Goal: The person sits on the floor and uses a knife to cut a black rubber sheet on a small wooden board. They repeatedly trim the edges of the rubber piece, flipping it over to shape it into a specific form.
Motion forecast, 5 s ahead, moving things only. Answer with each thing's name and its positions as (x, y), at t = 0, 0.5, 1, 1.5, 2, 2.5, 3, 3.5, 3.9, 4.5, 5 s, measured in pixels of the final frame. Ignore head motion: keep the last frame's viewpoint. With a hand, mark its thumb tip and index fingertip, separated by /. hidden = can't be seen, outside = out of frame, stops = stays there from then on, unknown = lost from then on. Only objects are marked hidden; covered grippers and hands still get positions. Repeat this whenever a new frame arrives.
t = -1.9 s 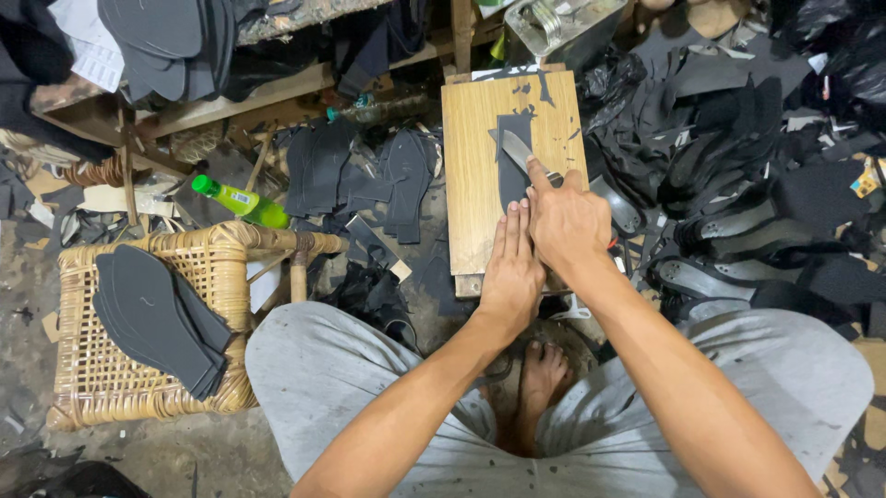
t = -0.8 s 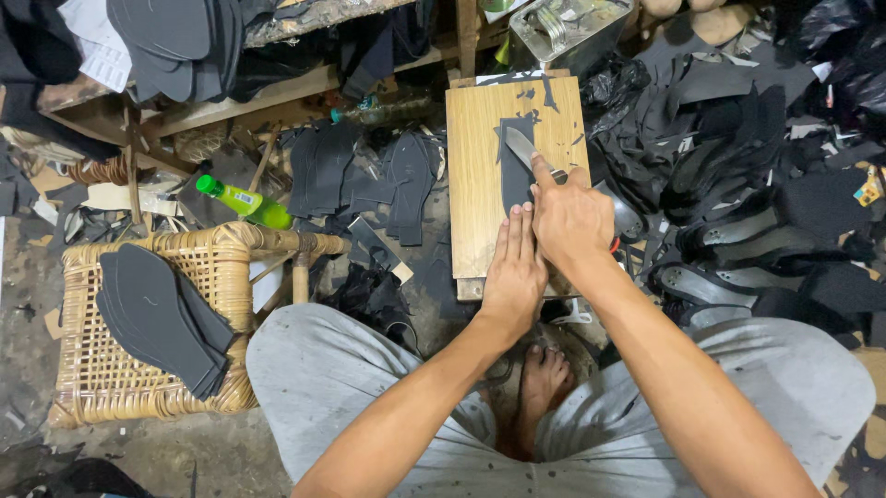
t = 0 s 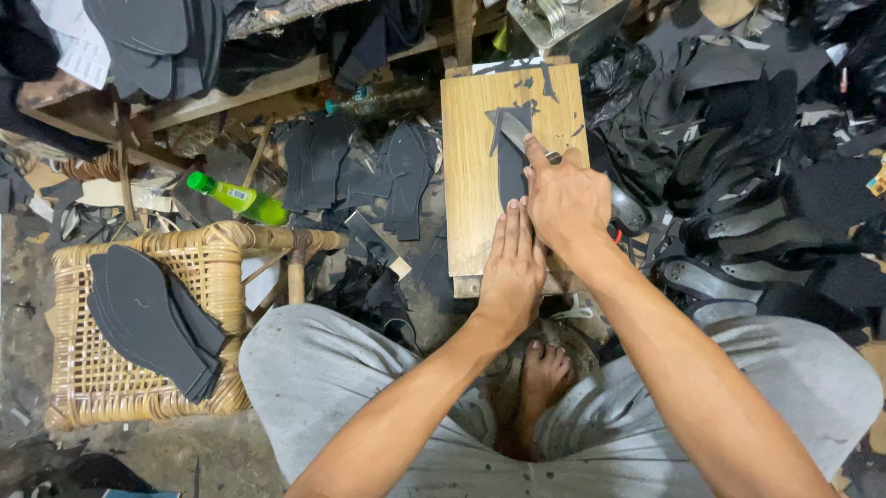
knife with dark handle: (530, 145) (523, 139) (561, 120) (577, 128) (562, 126) (561, 128) (565, 131) (564, 158) (529, 184) (523, 181) (523, 180)
black rubber sole piece: (512, 180) (511, 180) (521, 181) (538, 188) (545, 192) (500, 204) (502, 201) (509, 193) (510, 188) stops
left hand: (529, 275)/(528, 223) (533, 271)/(531, 216) (558, 271)/(524, 195) (535, 205)/(525, 168) (558, 232)/(542, 180) (466, 178)/(468, 170) (480, 186)/(483, 169) (512, 223)/(485, 180) (533, 238)/(513, 190) stops
right hand: (529, 172)/(532, 138) (525, 165)/(528, 133) (556, 144)/(573, 120) (554, 158)/(554, 147) (551, 163)/(530, 140) (515, 199)/(541, 140) (520, 191)/(538, 140) (564, 162)/(571, 133) (537, 215)/(534, 182) (528, 209)/(528, 178) (527, 210)/(526, 177)

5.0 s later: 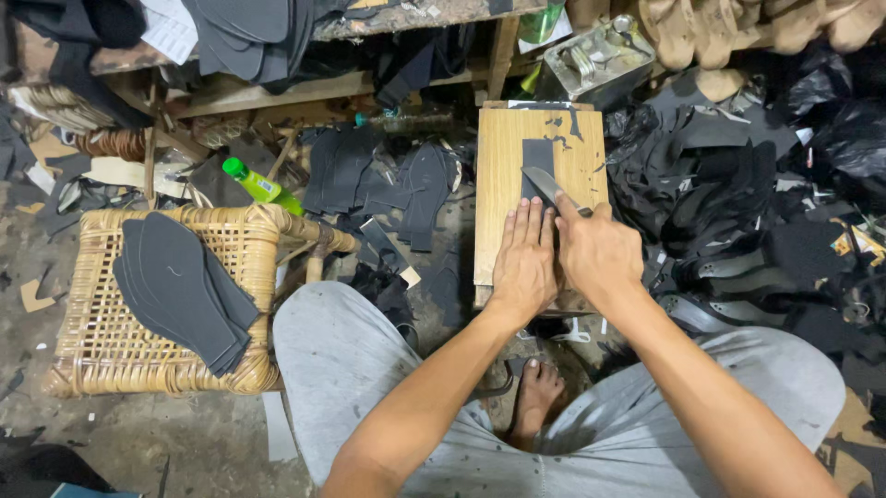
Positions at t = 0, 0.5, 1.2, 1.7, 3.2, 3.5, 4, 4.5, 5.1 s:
knife with dark handle: (559, 198) (558, 200) (560, 200) (555, 177) (562, 171) (557, 161) (568, 193) (591, 160) (612, 149)
black rubber sole piece: (540, 201) (538, 201) (539, 201) (537, 198) (541, 197) (539, 195) (544, 206) (578, 197) (573, 178)
left hand: (556, 257)/(547, 208) (548, 258)/(546, 208) (554, 258)/(546, 207) (559, 259)/(546, 201) (561, 253)/(544, 206) (563, 253)/(545, 209) (542, 214)/(507, 178) (592, 216)/(577, 169) (574, 194)/(567, 161)
right hand: (561, 224)/(561, 197) (556, 224)/(559, 196) (559, 227)/(563, 196) (552, 202)/(556, 173) (564, 194)/(565, 166) (555, 180)/(557, 158) (560, 225)/(592, 184) (589, 180)/(569, 185) (582, 180)/(583, 158)

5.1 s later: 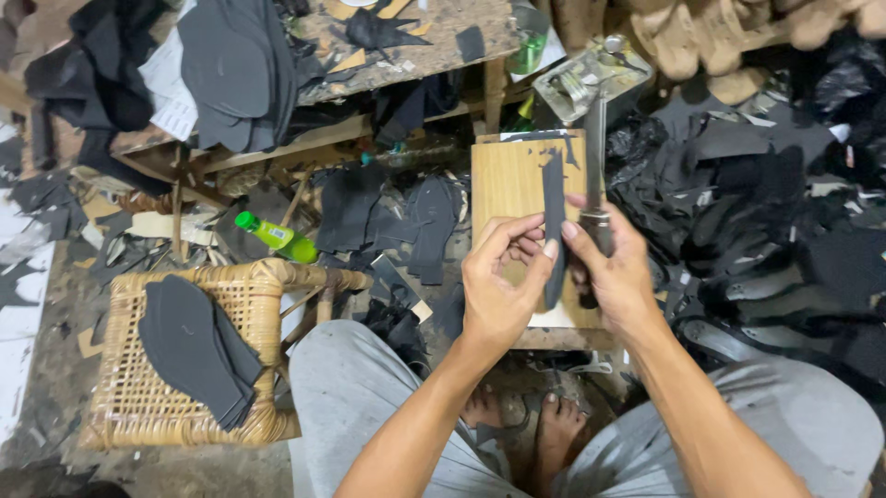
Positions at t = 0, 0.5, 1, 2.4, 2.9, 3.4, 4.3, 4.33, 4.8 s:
knife with dark handle: (595, 194) (603, 189) (618, 188) (574, 259) (563, 269) (564, 274) (560, 208) (556, 202) (558, 258)
black rubber sole piece: (554, 228) (533, 234) (563, 240) (525, 268) stops
left hand: (552, 248)/(543, 215) (506, 236)/(506, 226) (535, 259)/(535, 246) (552, 278)/(531, 234) (548, 274)/(531, 235) (547, 276)/(530, 234) (555, 281)/(539, 236) (552, 281)/(537, 235) (554, 284)/(532, 240)
right hand: (565, 229)/(568, 202) (553, 239)/(579, 191) (565, 236)/(593, 184) (581, 301)/(597, 265) (569, 306)/(582, 273) (570, 308)/(582, 277) (555, 237)/(571, 216) (554, 231)/(569, 210) (565, 293)/(577, 265)

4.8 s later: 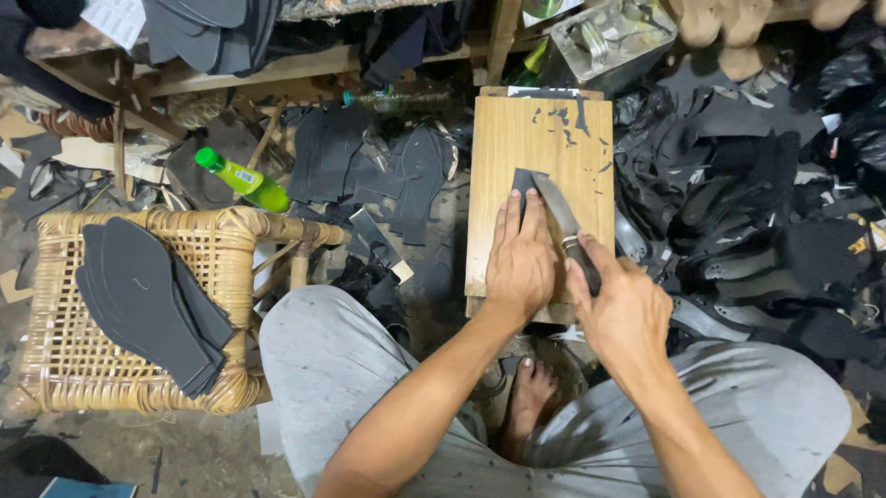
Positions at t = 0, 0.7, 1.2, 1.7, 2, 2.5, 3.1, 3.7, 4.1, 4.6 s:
knife with dark handle: (566, 228) (555, 220) (579, 205) (566, 235) (557, 225) (576, 220) (564, 238) (563, 177) (563, 236) (555, 232)
right hand: (570, 265)/(584, 236) (557, 259)/(573, 233) (581, 240)/(600, 215) (568, 269)/(582, 244) (558, 260)/(572, 237) (581, 255)/(595, 228) (565, 272)/(581, 246) (559, 208)/(574, 196) (569, 269)/(583, 242) (556, 266)/(572, 239)

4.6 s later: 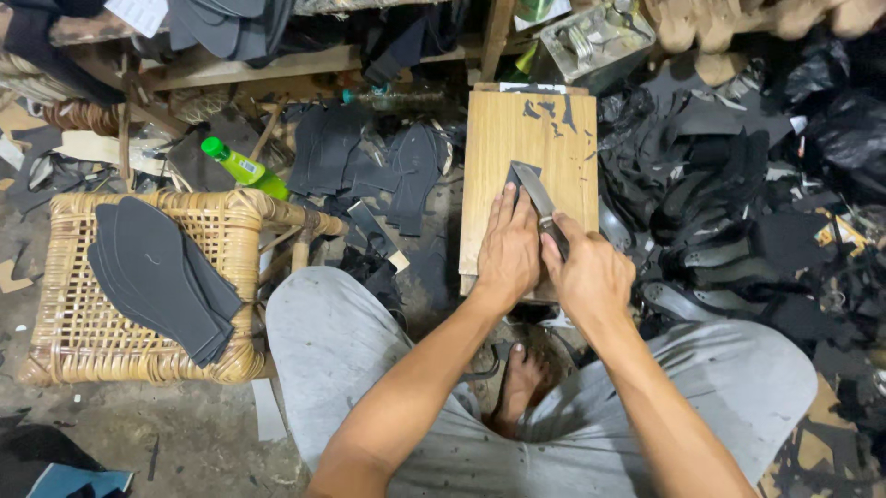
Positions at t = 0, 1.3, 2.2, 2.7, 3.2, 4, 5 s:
knife with dark handle: (544, 212) (586, 243) (567, 216) (564, 214) (567, 221) (558, 217) (568, 215)
black rubber sole piece: (514, 221) (489, 233) stops
right hand: (545, 243)/(559, 219) (590, 273)/(602, 244) (570, 244)/(578, 216) (573, 244)/(581, 216) (576, 251)/(583, 223) (562, 243)/(573, 220) (574, 242)/(587, 216)

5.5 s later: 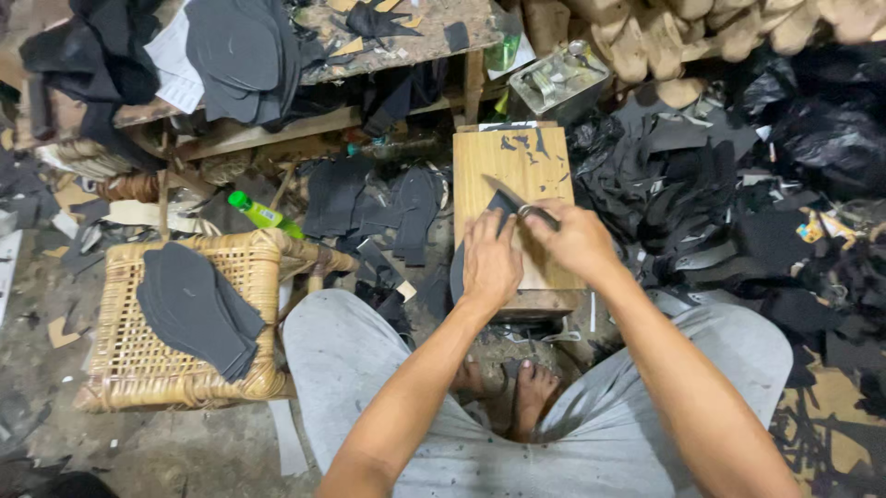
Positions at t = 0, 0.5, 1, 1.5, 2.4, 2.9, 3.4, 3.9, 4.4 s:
knife with dark handle: (521, 206) (576, 166) (585, 169) (534, 190) (519, 192) stops
black rubber sole piece: (479, 246) (499, 263) (517, 274) (520, 261) (514, 256) (507, 267) (500, 273) stops
left hand: (512, 247)/(508, 214) (511, 217)/(505, 196) (536, 236)/(540, 219) (516, 222)/(519, 212) (511, 216)/(517, 209) (510, 223)/(511, 211) (503, 229)/(498, 208) stops
right hand: (530, 224)/(538, 209) (556, 210)/(561, 191) (561, 209)/(578, 191) (543, 232)/(562, 196) (532, 208)/(540, 182) (551, 200)/(549, 203) (682, 172)/(601, 154) (674, 173)/(595, 155) (665, 175)/(587, 162)

